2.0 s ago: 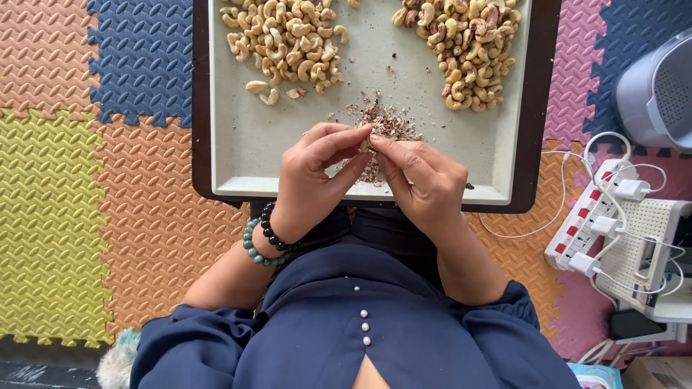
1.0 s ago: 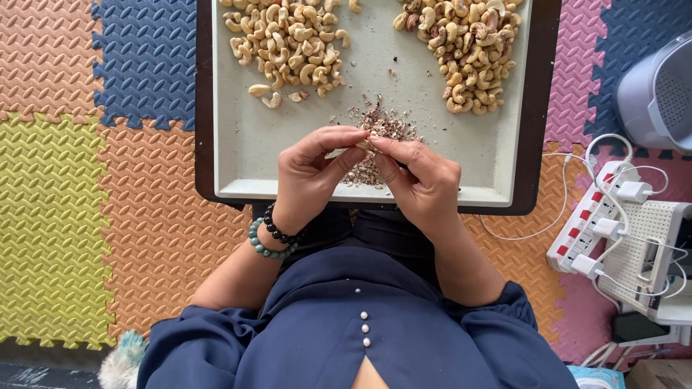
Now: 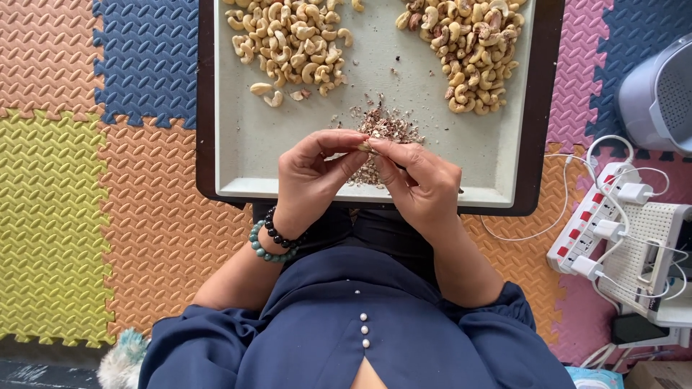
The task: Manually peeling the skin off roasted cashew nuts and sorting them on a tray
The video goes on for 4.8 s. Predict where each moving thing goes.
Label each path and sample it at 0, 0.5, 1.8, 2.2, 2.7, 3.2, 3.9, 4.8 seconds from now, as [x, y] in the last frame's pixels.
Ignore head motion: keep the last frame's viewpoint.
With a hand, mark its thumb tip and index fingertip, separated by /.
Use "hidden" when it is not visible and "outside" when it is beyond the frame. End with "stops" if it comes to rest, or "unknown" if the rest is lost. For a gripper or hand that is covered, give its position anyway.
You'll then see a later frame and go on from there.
small dark-handled peeling knife: [461, 191] [468, 194] [473, 193] [469, 193] [465, 197] [470, 194] [477, 189] [469, 187]
left hand: [365, 155]/[359, 138] [368, 160]/[361, 143] [372, 161]/[355, 120] [369, 160]/[354, 122] [376, 155]/[369, 123] stops
right hand: [374, 154]/[370, 143] [383, 148]/[373, 138] [389, 147]/[381, 135] [381, 151]/[375, 142] [386, 157]/[381, 143] [391, 151]/[385, 136] [385, 147]/[376, 136] [389, 141]/[379, 130]

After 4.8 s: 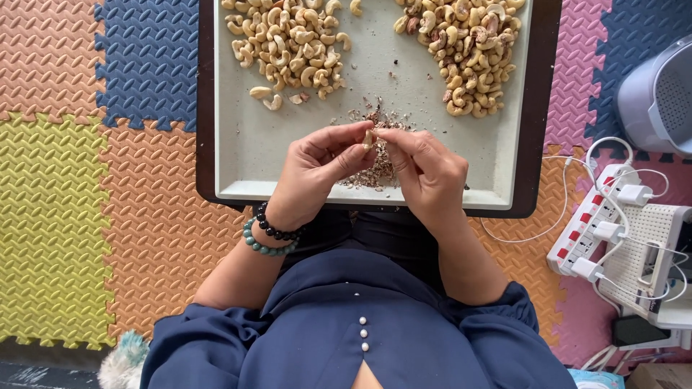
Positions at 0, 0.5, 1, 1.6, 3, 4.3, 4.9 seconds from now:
small dark-handled peeling knife: [466, 188] [466, 187] [471, 189] [479, 182] [479, 182] [513, 192] [478, 189]
left hand: [363, 144]/[367, 123] [373, 154]/[364, 125] [372, 147]/[371, 125] [359, 139]/[377, 120] [358, 137]/[373, 136] [447, 86]/[443, 78] [386, 151]/[392, 123]
right hand: [386, 143]/[377, 132] [387, 150]/[382, 133] [388, 147]/[383, 134] [385, 151]/[379, 140] [381, 154]/[365, 143] [431, 155]/[425, 142] [399, 145]/[395, 125]

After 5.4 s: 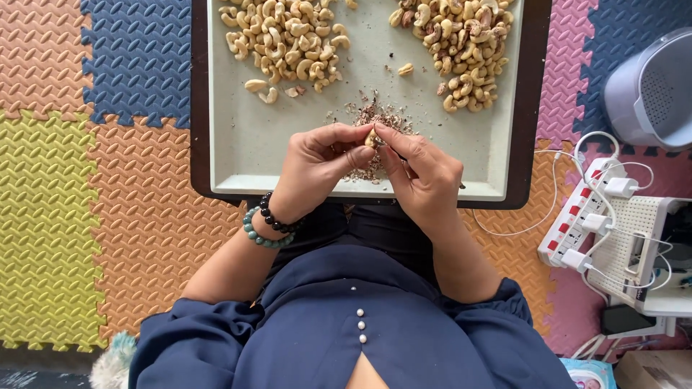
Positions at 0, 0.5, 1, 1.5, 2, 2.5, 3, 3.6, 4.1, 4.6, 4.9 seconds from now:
small dark-handled peeling knife: [462, 185] [464, 183] [476, 179] [464, 183] [471, 180] [477, 182] [475, 183] [479, 180] [476, 181] [476, 181] [492, 183]
roasted cashew nut: [371, 138] [369, 130] [369, 135] [367, 131] [367, 134] [363, 130] [376, 134] [371, 139] [368, 135] [369, 134] [354, 111]
left hand: [370, 151]/[369, 130] [368, 142]/[367, 120] [365, 145]/[366, 133] [371, 144]/[364, 121] [371, 145]/[365, 124] [370, 136]/[363, 116] [379, 136]/[377, 115] [376, 141]/[372, 124] [371, 143]/[367, 122] [368, 142]/[366, 122] [351, 115]/[351, 97]
right hand: [381, 144]/[375, 123] [383, 141]/[377, 123] [383, 141]/[371, 127] [386, 139]/[378, 123] [380, 139]/[367, 125] [397, 134]/[386, 117] [386, 141]/[382, 127] [388, 141]/[375, 127] [383, 144]/[374, 131] [383, 144]/[374, 131] [414, 127]/[404, 113]

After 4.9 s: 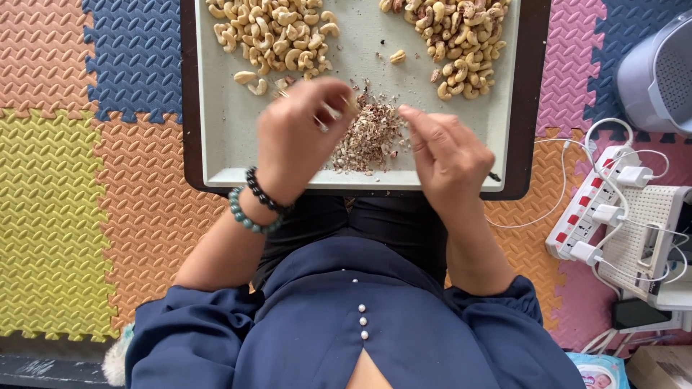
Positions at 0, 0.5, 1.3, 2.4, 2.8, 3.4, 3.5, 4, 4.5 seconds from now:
small dark-handled peeling knife: [493, 176] [513, 182] [513, 183] [493, 181] [474, 174] stops
roasted cashew nut: [350, 105] [320, 81] stops
roasted cashew nut: [397, 56] [397, 56] [397, 56] [393, 113] [373, 127] [367, 132] stops
left hand: [349, 110]/[349, 91] [371, 109]/[378, 105] [389, 117]/[384, 116] [397, 127]/[399, 101] [375, 141]/[375, 114] [370, 145]/[372, 120] stops
right hand: [413, 121]/[402, 107] [443, 119]/[439, 102] [443, 117]/[434, 102] [413, 131]/[408, 117] [387, 137]/[379, 121] stops

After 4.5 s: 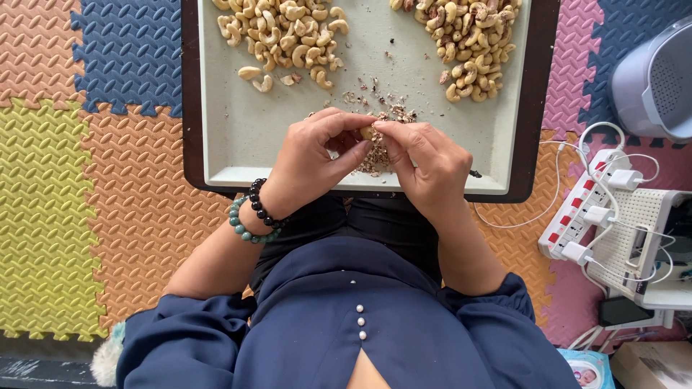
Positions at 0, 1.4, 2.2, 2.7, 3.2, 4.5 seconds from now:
small dark-handled peeling knife: [475, 173] [473, 172] [471, 174] [495, 181] [498, 176] [476, 175]
left hand: [368, 144]/[370, 120] [363, 130]/[370, 114] [363, 130]/[369, 112] [336, 42]/[336, 13] [394, 1]/outside [375, 151]/[378, 125]
right hand: [384, 135]/[377, 123] [384, 130]/[375, 119] [392, 132]/[383, 124] [405, 140]/[401, 126] [404, 144]/[400, 127] [390, 136]/[385, 125]

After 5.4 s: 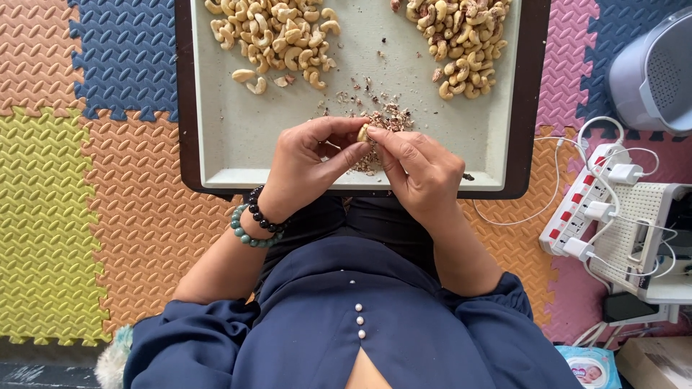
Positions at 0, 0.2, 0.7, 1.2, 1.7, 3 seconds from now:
left hand: [367, 148]/[363, 122] [367, 148]/[362, 122] [365, 144]/[361, 120] [358, 131]/[367, 107] [347, 120]/[362, 115] [349, 122]/[356, 115]

